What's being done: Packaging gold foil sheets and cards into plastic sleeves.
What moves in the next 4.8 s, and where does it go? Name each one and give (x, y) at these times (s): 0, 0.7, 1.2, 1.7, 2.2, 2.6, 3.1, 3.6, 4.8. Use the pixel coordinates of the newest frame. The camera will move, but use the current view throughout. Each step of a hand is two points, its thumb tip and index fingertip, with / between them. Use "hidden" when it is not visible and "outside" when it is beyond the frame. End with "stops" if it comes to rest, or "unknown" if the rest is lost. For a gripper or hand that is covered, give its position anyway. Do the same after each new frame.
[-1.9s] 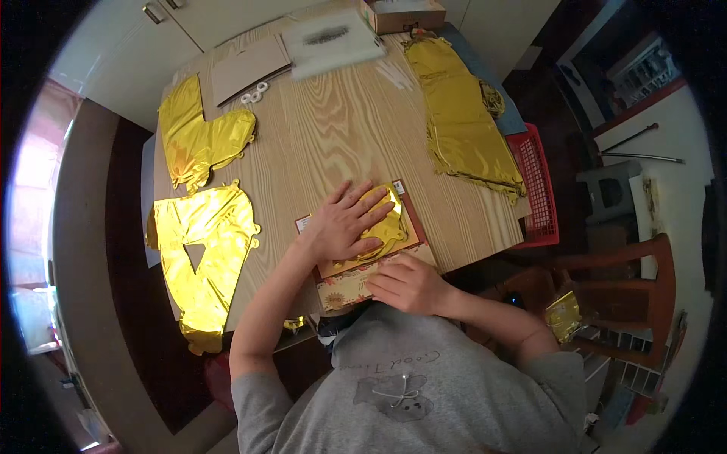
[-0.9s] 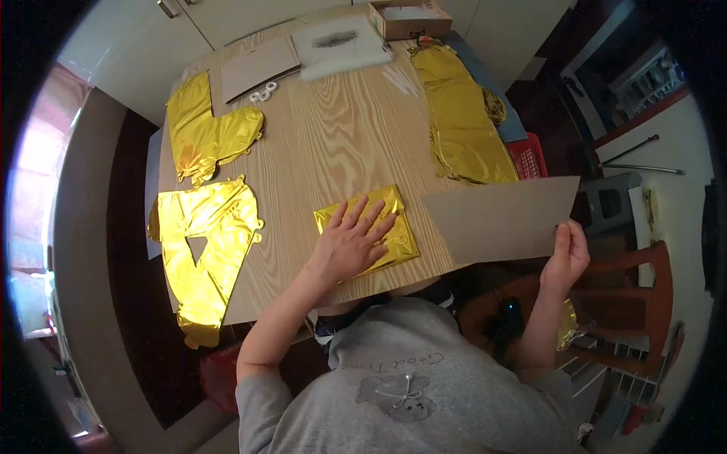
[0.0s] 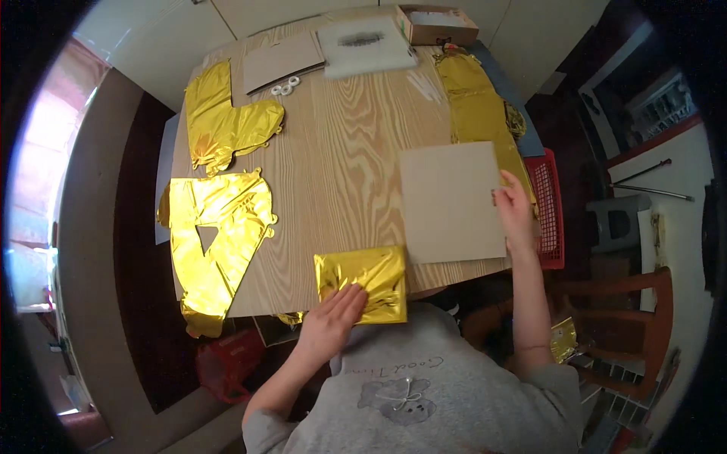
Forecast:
folded gold foil balloon: (363, 285) (371, 238) (384, 228) (386, 226) (386, 225) (389, 226) (389, 227) (362, 266) (363, 285)
cardboard backing card: (452, 203) (388, 233) (390, 234) (393, 235) (391, 233) (390, 233) (390, 233) (371, 269) (369, 285)
left hand: (349, 313)/(359, 289) (350, 245)/(360, 243) (365, 230)/(372, 229) (359, 231)/(354, 214) (386, 259)/(381, 195) (378, 264)/(379, 198) (363, 274)/(375, 199) (347, 318)/(329, 288) (356, 319)/(360, 313)
right hand: (497, 189)/(496, 176) (412, 240)/(412, 210) (401, 248)/(408, 192) (402, 251)/(407, 197) (403, 253)/(406, 197) (409, 264)/(408, 195) (416, 269)/(409, 197) (403, 301)/(369, 236) (360, 230)/(360, 223)

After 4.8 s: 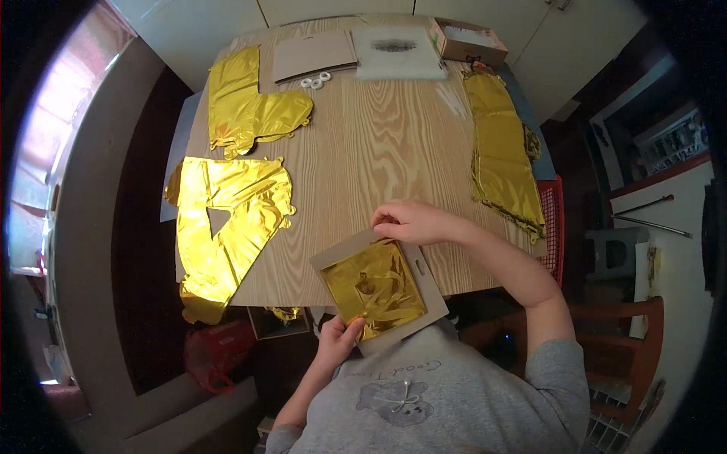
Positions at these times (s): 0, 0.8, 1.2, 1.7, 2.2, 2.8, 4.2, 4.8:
folded gold foil balloon: (374, 286) (347, 282) (346, 284) (336, 281) (344, 294) (347, 298) (350, 267) (343, 267)
cardboard backing card: (379, 287) (358, 280) (356, 282) (347, 279) (354, 292) (358, 297) (358, 269) (350, 263)
clear plastic sleeve with warning text: hidden (395, 54) (403, 77) (396, 184) (394, 194) (408, 195) (397, 208) (390, 213)
left hand: (361, 320)/(365, 314) (340, 316)/(345, 311) (338, 318)/(344, 312) (331, 316)/(336, 306) (338, 328)/(342, 319) (338, 331)/(343, 326) (354, 300)/(360, 301) (354, 305)/(359, 297)
right hand: (378, 232)/(378, 225) (397, 82)/(394, 77) (388, 103)/(390, 98) (388, 238)/(383, 219) (394, 234)/(394, 215) (399, 223)/(400, 221) (382, 246)/(384, 242) (380, 253)/(383, 251)

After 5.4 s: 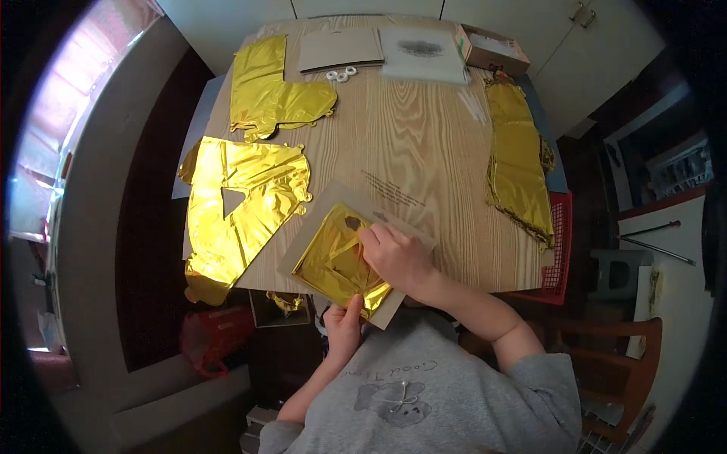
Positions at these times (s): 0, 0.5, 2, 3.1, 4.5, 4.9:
folded gold foil balloon: (343, 259) (344, 272) (361, 257) (388, 217) (383, 182) (376, 180)
cardboard backing card: (350, 254) (354, 270) (364, 256) (392, 215) (385, 178) (379, 176)
clear plastic sleeve with warning text: (384, 208) (370, 242) (365, 252) (389, 215) (382, 179) (377, 177)
left hand: (355, 294)/(364, 293) (353, 307)/(356, 301) (355, 304)/(358, 307) (363, 289)/(364, 274) (382, 225)/(389, 206) (373, 221)/(377, 202)
right hand: (370, 243)/(372, 242) (357, 276)/(357, 272) (367, 307)/(353, 284) (405, 262)/(403, 244) (440, 153)/(440, 147) (367, 100)/(365, 97)

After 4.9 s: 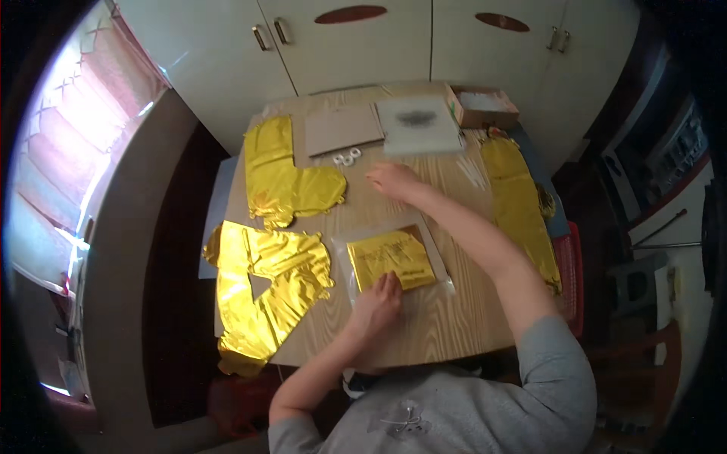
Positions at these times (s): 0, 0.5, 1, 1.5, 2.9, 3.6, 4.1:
folded gold foil balloon: (391, 260) (392, 263) (392, 250) (394, 253) (405, 269) (401, 270) (399, 268)
cardboard backing card: (393, 257) (395, 259) (396, 247) (399, 250) (409, 266) (404, 267) (401, 265)
clear plastic sleeve with warning text: (391, 258) (395, 260) (395, 248) (398, 251) (406, 268) (403, 268) (399, 266)
small white ribbon roll: (348, 161) (364, 177) (420, 298) hidden hidden hidden hidden
left hand: (391, 298)/(393, 280) (393, 301)/(394, 281) (384, 276)/(381, 274) (389, 280)/(387, 275) (413, 292)/(413, 271) (423, 296)/(420, 263) (426, 298)/(420, 260)
right hand: (374, 183)/(371, 178) (368, 179)/(369, 176) (425, 302)/(426, 296) (408, 305)/(406, 295) (418, 339)/(413, 319) (450, 270)/(448, 261) (471, 183)/(474, 180)

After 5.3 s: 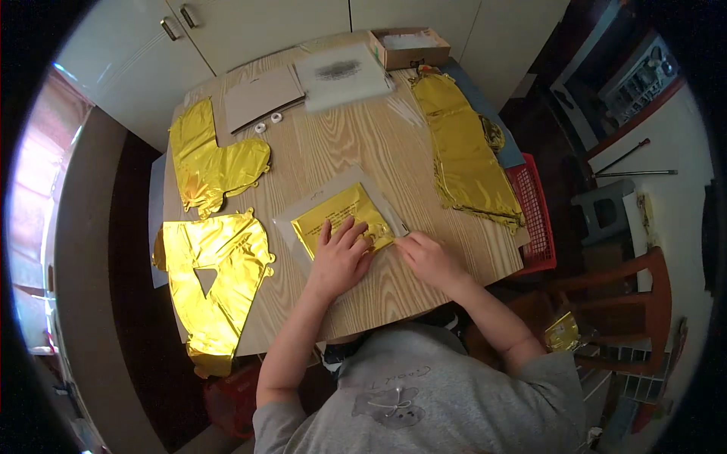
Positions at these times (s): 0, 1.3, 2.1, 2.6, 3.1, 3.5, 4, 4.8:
left hand: (369, 254)/(367, 241) (334, 278)/(325, 259) (329, 285)/(322, 269) (369, 282)/(366, 254) (317, 293)/(323, 274) (313, 296)/(319, 277) stops
right hand: (400, 253)/(401, 245) (403, 250)/(393, 241) (411, 256)/(398, 247) (409, 258)/(400, 249) (389, 283)/(381, 273) (336, 311)/(335, 305) (332, 311)/(332, 306) (340, 310)/(341, 307)

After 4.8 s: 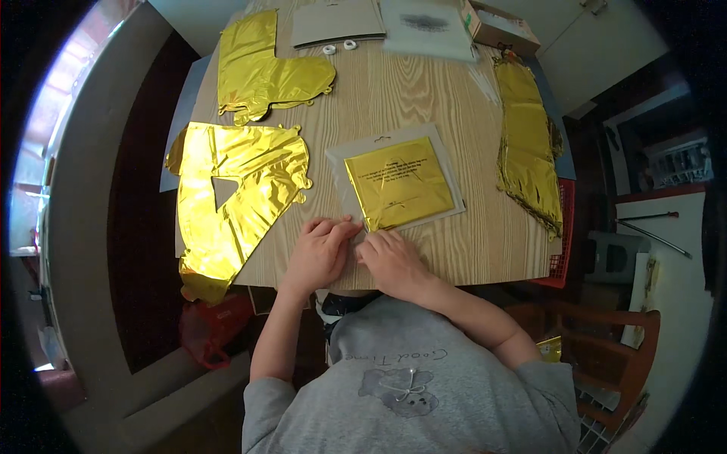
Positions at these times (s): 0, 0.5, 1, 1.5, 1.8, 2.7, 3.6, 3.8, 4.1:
folded gold foil balloon: (399, 183) (399, 204) (400, 228) (399, 231) (401, 233) (404, 230) stops
cardboard backing card: (401, 179) (401, 200) (401, 225) (400, 228) (402, 230) (404, 227) stops
clear plastic sleeve with warning text: (396, 182) (397, 202) (398, 226) (396, 229) (399, 231) (400, 229) stops
left hand: (344, 240)/(356, 225) (355, 288)/(359, 254) (343, 286)/(353, 272) (347, 286)/(353, 275) (348, 287)/(354, 279) (350, 280)/(350, 275) (350, 271)/(348, 270) (350, 268)/(343, 258) (347, 268)/(343, 254)
right hand: (365, 260)/(367, 257) (551, 224)/(549, 229) (464, 300)/(465, 262) (460, 290)/(463, 267) (456, 288)/(460, 269) (458, 272)/(466, 272) (455, 263)/(464, 267) (460, 260)/(466, 253) (460, 263)/(461, 250)

